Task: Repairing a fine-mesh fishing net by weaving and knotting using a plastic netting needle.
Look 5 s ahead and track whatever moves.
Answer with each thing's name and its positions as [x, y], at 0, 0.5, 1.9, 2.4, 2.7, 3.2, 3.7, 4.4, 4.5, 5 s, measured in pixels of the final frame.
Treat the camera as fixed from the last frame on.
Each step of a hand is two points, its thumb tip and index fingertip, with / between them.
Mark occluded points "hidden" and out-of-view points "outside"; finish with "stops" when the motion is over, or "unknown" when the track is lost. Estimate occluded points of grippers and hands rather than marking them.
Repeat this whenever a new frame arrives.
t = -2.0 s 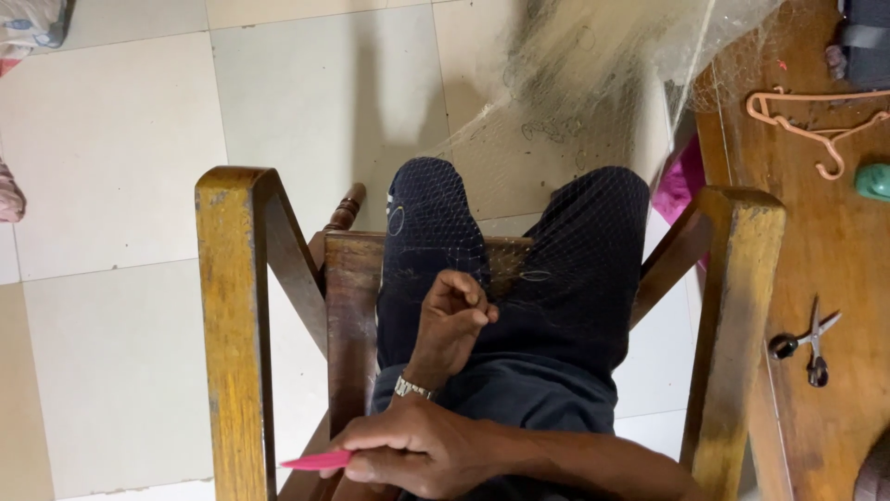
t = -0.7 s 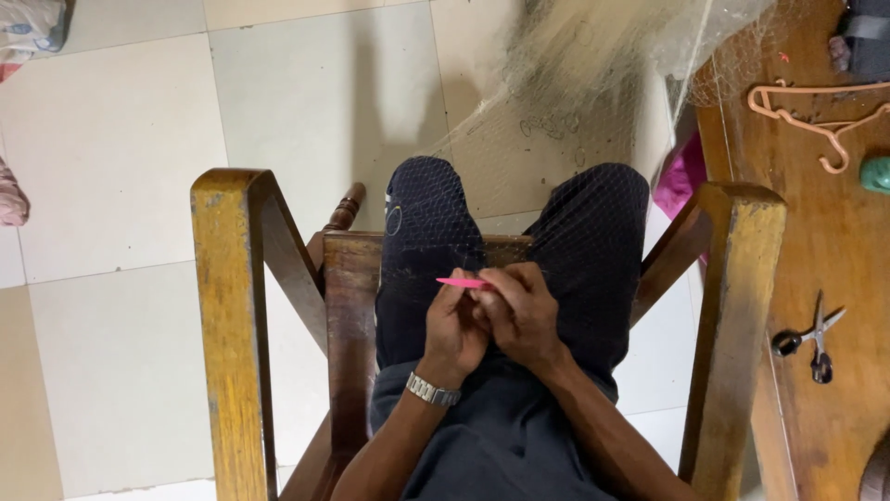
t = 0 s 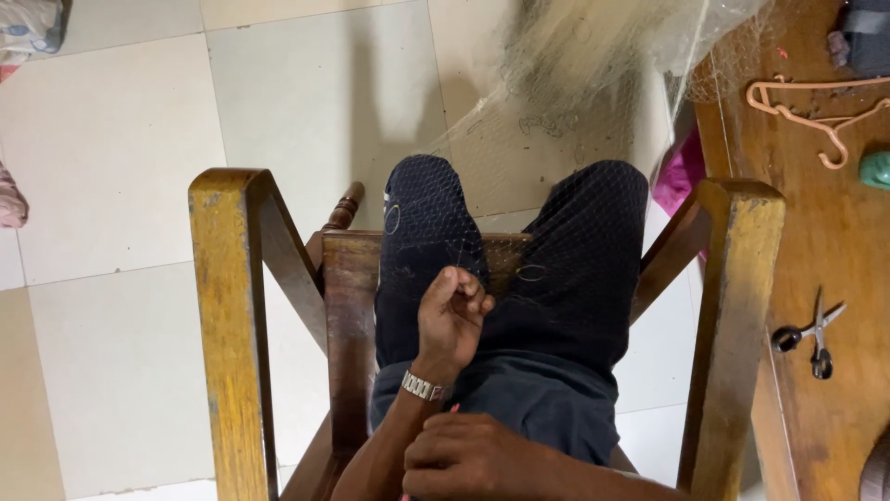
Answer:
pink plastic netting needle: [453, 411] hidden [444, 479] [537, 265] [538, 259] [490, 291] [457, 461] hidden hidden hidden
fine-mesh fishing net: [563, 113] [566, 112] [591, 112] [579, 112] [573, 115] stops
left hand: [451, 270]/[466, 286] [475, 286]/[466, 266] [478, 280]/[469, 267] [480, 295]/[467, 275] [479, 294]/[466, 275] [477, 292]/[468, 279] [477, 291]/[467, 281] [475, 304]/[464, 292] stops
right hand: [399, 484]/[415, 484] outside [456, 470]/[443, 469] [560, 259]/[548, 261] [559, 254]/[543, 256] [497, 279]/[490, 277] [486, 431]/[458, 444] [388, 495]/[389, 499] [391, 499]/[393, 500] outside

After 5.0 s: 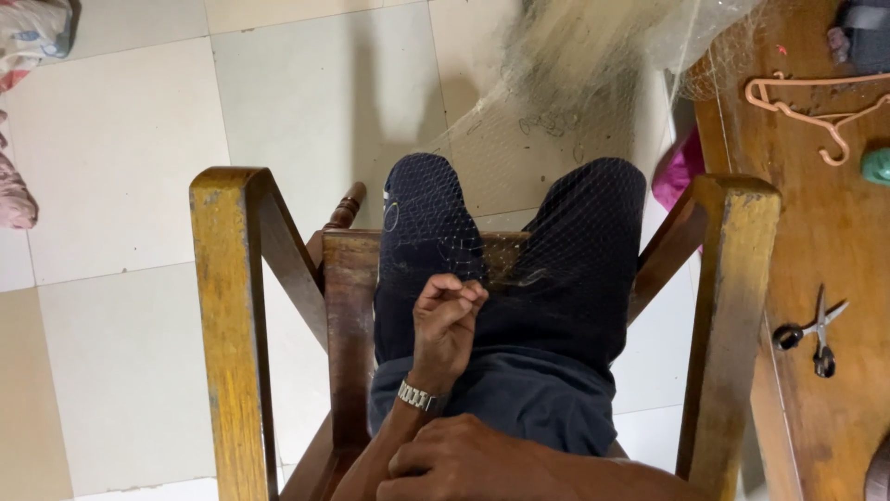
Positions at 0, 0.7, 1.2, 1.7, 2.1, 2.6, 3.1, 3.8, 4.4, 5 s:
pink plastic netting needle: hidden [290, 485] [274, 475] [355, 368] [528, 288] [515, 280] [473, 270] [405, 477] [371, 399] [497, 251]
left hand: [469, 300]/[457, 289] [475, 302]/[454, 287] [474, 292]/[452, 289] [480, 294]/[457, 284] [490, 295]/[469, 279] [492, 293]/[470, 274] [495, 288]/[474, 279] [494, 294]/[469, 283] [484, 312]/[465, 298] [456, 277]/[462, 288]
right hand: outside/[379, 497] [306, 490]/[312, 464] [300, 484]/[300, 454] [376, 345]/[391, 353] [554, 285]/[536, 280] [529, 276]/[525, 271] [483, 285]/[487, 262] [423, 468]/[419, 469] [382, 409]/[379, 419] [521, 241]/[500, 252]

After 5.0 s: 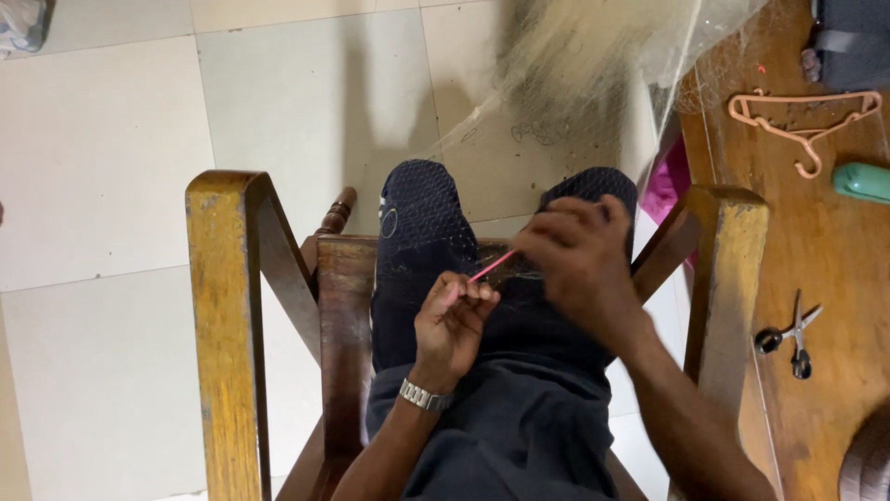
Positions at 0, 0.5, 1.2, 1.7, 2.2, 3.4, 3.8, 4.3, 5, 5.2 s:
pink plastic netting needle: [503, 259] [506, 279] [460, 415] [492, 412] [446, 387] [424, 454] [445, 426] [551, 273] [550, 279] [526, 287]
fine-mesh fishing net: [553, 118] [561, 118] [563, 116] [573, 119] [590, 122] [613, 124] [591, 123] [565, 118] stops
left hand: [457, 283]/[462, 295] [459, 281]/[466, 295] [461, 279]/[467, 297] [462, 285]/[468, 303] [494, 299]/[495, 276] [482, 277]/[487, 273] [490, 308]/[476, 297] [495, 308]/[483, 290] [497, 313]/[485, 298] [489, 315]/[478, 299]
right hand: [528, 249]/[505, 259] [525, 273]/[515, 271] [471, 418]/[455, 418] [468, 490]/[474, 489] [403, 488]/[381, 484] [454, 434]/[444, 438] [472, 403]/[457, 409] [575, 269]/[561, 269] [571, 276]/[556, 274] [547, 276]/[534, 280]

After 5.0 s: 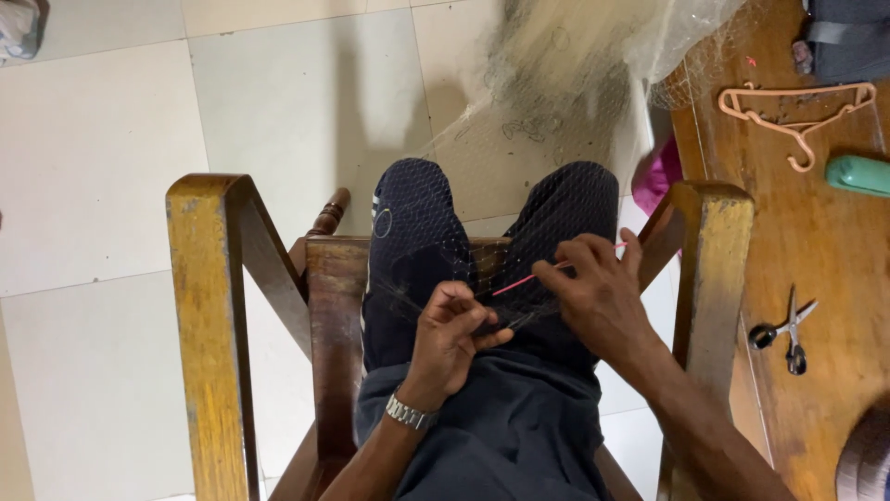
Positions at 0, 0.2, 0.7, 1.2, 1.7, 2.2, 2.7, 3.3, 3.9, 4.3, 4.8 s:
pink plastic netting needle: [534, 277] [511, 286] [479, 329] [466, 452] [475, 437] [462, 459] [399, 458] [326, 406] [514, 268] [535, 297] [512, 297]
left hand: [482, 312]/[470, 297] [474, 314]/[463, 298] [476, 309]/[463, 300] [471, 307]/[460, 297] [464, 306]/[453, 295] [476, 304]/[466, 292] [481, 316]/[465, 300] [486, 315]/[455, 299] [491, 306]/[458, 282] [492, 306]/[463, 279] [496, 309]/[469, 279]
right hand: [554, 274]/[540, 272] [532, 274]/[519, 278] [485, 325]/[475, 326] [486, 421]/[473, 433] [502, 407]/[478, 422] [478, 430]/[469, 441] [432, 426]/[415, 438] [356, 396]/[359, 393] [537, 260]/[522, 261] [557, 291]/[547, 292] [529, 289]/[523, 292]

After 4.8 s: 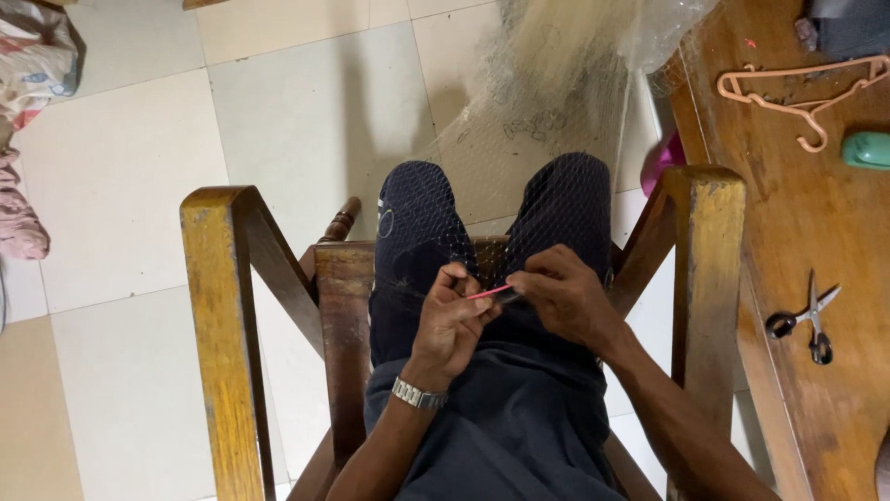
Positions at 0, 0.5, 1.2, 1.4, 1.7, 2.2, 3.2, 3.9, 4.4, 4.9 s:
pink plastic netting needle: [501, 289] [467, 284] [525, 282] [529, 282] [517, 285] [463, 288] [451, 478] [336, 436] [513, 279] [531, 293]
fine-mesh fishing net: [537, 110] [533, 108] [537, 110] [538, 110] [537, 110] [537, 109] [546, 111] [544, 113] [540, 108] [556, 108]
left hand: [488, 303]/[461, 275] [490, 299]/[467, 277] [489, 296]/[460, 272] [488, 297]/[461, 274] [485, 300]/[462, 273] [490, 300]/[467, 277] [471, 330]/[455, 299] [477, 330]/[463, 315] [471, 282]/[467, 286] [486, 279]/[482, 283]
right hand: [516, 281]/[512, 285] [480, 294]/[467, 276] [549, 276]/[533, 255] [553, 273]/[539, 254] [532, 275]/[528, 249] [469, 288]/[469, 282] [470, 451]/[456, 456] [369, 392]/[358, 415] [533, 268]/[521, 269] [546, 286]/[540, 287]

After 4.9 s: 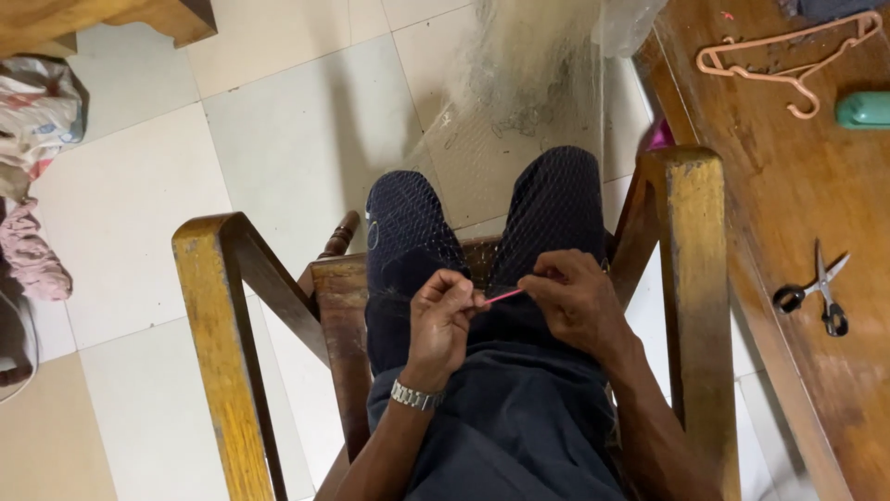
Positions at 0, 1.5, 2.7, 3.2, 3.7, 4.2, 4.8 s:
pink plastic netting needle: [515, 292] [416, 418] [436, 398] [507, 350] [527, 355] [526, 344] [555, 323]
fine-mesh fishing net: [520, 107] [517, 108] [515, 109] [501, 113] stops
left hand: [470, 282]/[467, 286] [451, 286]/[450, 290] [477, 316]/[464, 308] [459, 306]/[446, 304] [458, 303]/[447, 308] [462, 304]/[449, 308] [465, 307]/[450, 306]
right hand: [529, 284]/[523, 285] [410, 421]/[403, 430] [462, 385]/[452, 387] [512, 359]/[504, 357] [529, 372]/[524, 352] [533, 350]/[535, 352] [557, 329]/[555, 332]

